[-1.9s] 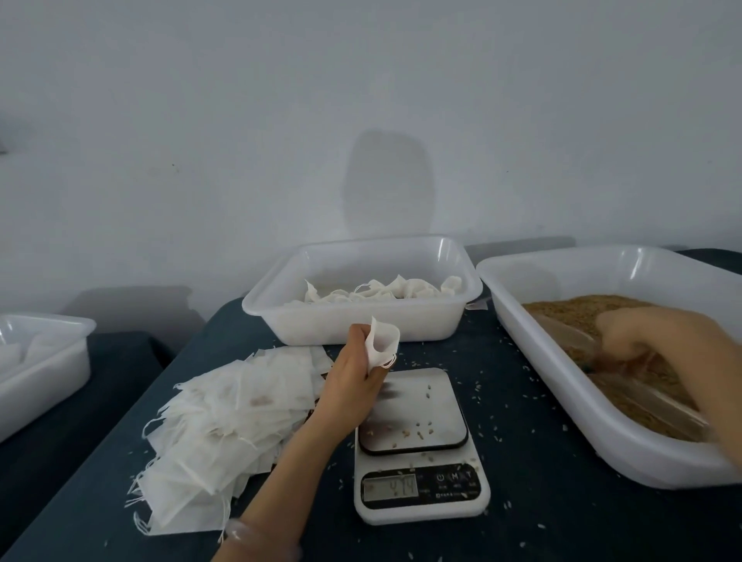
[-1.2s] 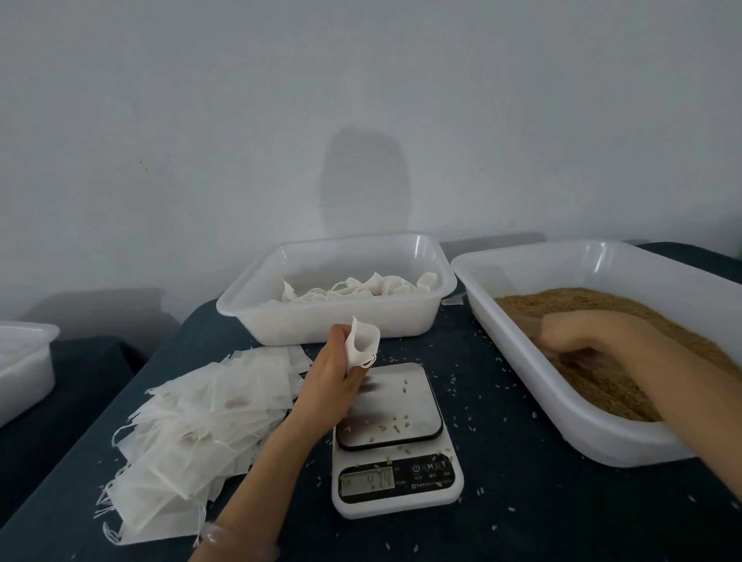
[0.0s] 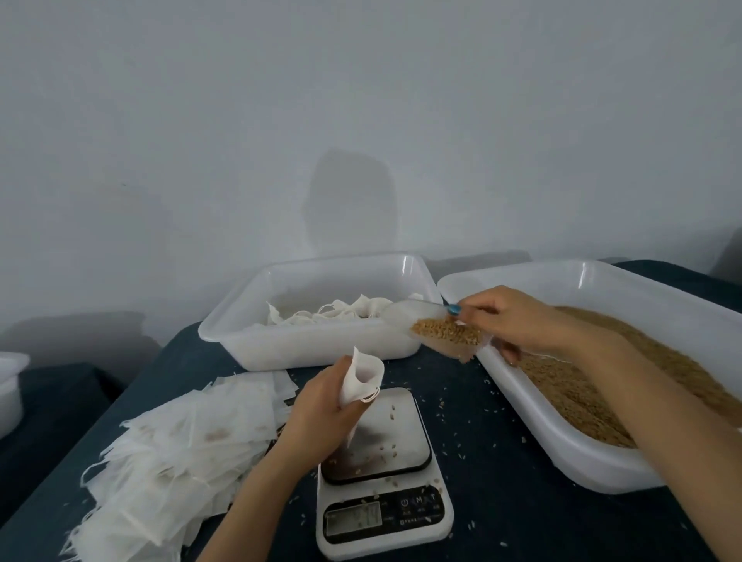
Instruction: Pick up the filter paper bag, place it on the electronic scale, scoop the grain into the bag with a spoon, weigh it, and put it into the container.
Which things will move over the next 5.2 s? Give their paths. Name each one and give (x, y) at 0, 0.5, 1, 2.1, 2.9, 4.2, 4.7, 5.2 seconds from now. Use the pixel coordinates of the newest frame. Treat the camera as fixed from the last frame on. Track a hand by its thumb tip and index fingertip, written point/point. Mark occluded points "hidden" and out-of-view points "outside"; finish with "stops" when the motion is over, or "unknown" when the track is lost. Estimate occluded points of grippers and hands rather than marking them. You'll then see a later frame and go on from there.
clear plastic scoop: (464, 334) (440, 362) (425, 358) (447, 350) (545, 363) (550, 372) stops
white filter paper bag: (362, 385) (365, 391) (362, 402) (350, 396) (372, 408) (364, 415) (305, 294) (296, 304)
left hand: (374, 388)/(368, 381) (374, 404)/(369, 380) (394, 409)/(381, 387) (375, 384)/(373, 380) (357, 368)/(379, 361) (346, 381)/(344, 375) (284, 294)/(292, 273) (295, 312)/(288, 325)
right hand: (452, 312)/(445, 325) (418, 333)/(434, 353) (401, 330)/(415, 346) (438, 329)/(432, 352) (540, 349)/(544, 359) (428, 378)/(421, 380) (426, 379)/(420, 384) (423, 383)/(417, 387)

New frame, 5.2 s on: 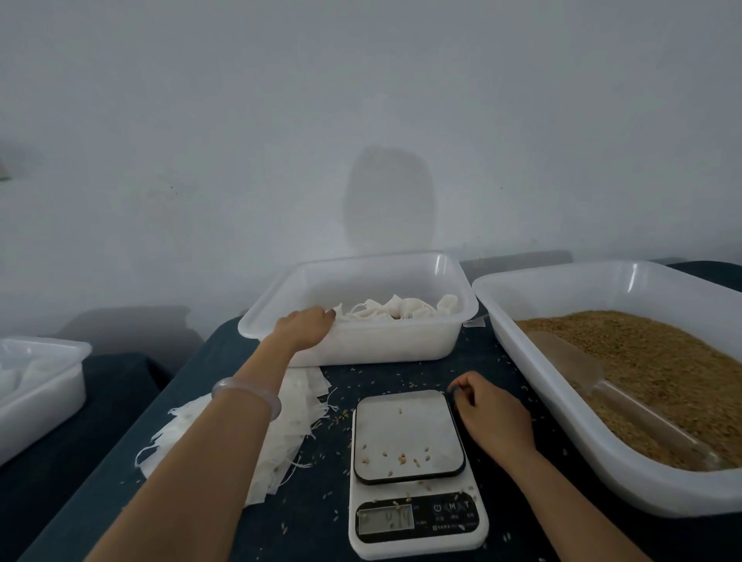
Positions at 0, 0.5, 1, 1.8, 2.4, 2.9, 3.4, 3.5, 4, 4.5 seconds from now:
white filter paper bag: hidden hidden hidden (272, 375) (399, 351) (404, 360) (407, 387) (409, 386) (413, 382) (407, 370)
left hand: (328, 311)/(321, 324) (297, 329)/(282, 308) (292, 384)/(277, 389) (249, 356)/(236, 372) (386, 370)/(391, 343) (420, 385)/(402, 341) (398, 366)/(383, 347) (401, 368)/(385, 348) (395, 365)/(385, 365) (380, 353)/(378, 365)
right hand: (457, 387)/(450, 390) (455, 386)/(448, 390) (455, 388)/(448, 391) (454, 387)/(447, 391) (460, 374)/(452, 377) (429, 371)/(422, 377) (427, 376)/(431, 361) (429, 371)/(444, 355) (440, 363)/(430, 371) (421, 381)/(420, 372)

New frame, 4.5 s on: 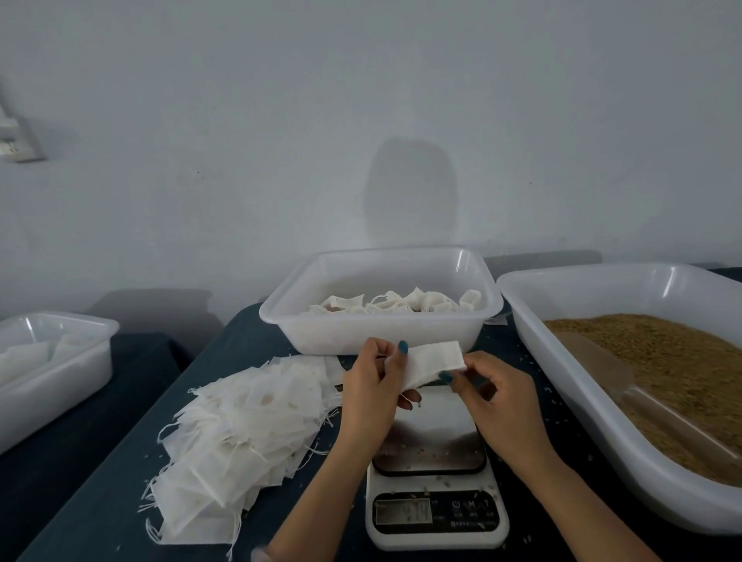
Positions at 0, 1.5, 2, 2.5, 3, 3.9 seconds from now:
clear plastic scoop: (626, 387) (626, 387) (626, 387) (638, 390) (629, 367) (622, 338)
white filter paper bag: (429, 364) (393, 348) (391, 349) (398, 354) (401, 356) (404, 354)
left hand: (402, 345)/(399, 357) (398, 363)/(396, 334) (403, 360)/(395, 331) (410, 365)/(402, 338) (411, 369)/(402, 340) (409, 370)/(410, 353)
right hand: (443, 375)/(442, 367) (460, 369)/(455, 349) (621, 335)/(635, 336) (607, 391)/(637, 399) (626, 370)/(632, 360) (619, 333)/(614, 353)

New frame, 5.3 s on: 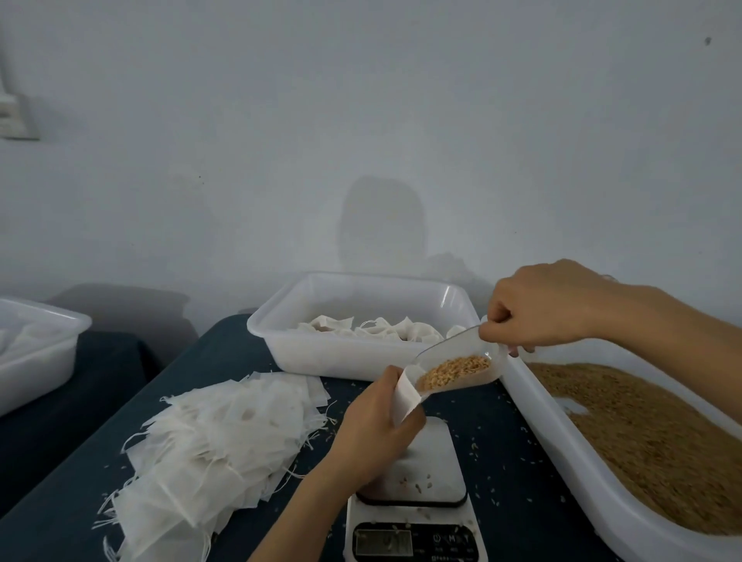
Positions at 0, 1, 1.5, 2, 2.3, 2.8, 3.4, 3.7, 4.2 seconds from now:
clear plastic scoop: (478, 357) (487, 357) (591, 388) (604, 433) stops
white filter paper bag: (407, 396) (414, 406) (390, 400) (398, 425) (390, 424) (390, 424) (403, 423) (377, 341) (326, 317)
left hand: (424, 403)/(413, 383) (429, 409)/(423, 390) (396, 381)/(427, 370) (395, 387)/(398, 387) (362, 369)/(362, 369) (354, 363)/(362, 376) (407, 383)/(403, 366) (361, 310)/(364, 302) (324, 321)/(318, 336)
right hand: (478, 323)/(510, 346) (498, 332)/(529, 356) (584, 368)/(583, 395) (528, 361)/(546, 374) (442, 391)/(446, 408) (454, 419)/(458, 439) stops

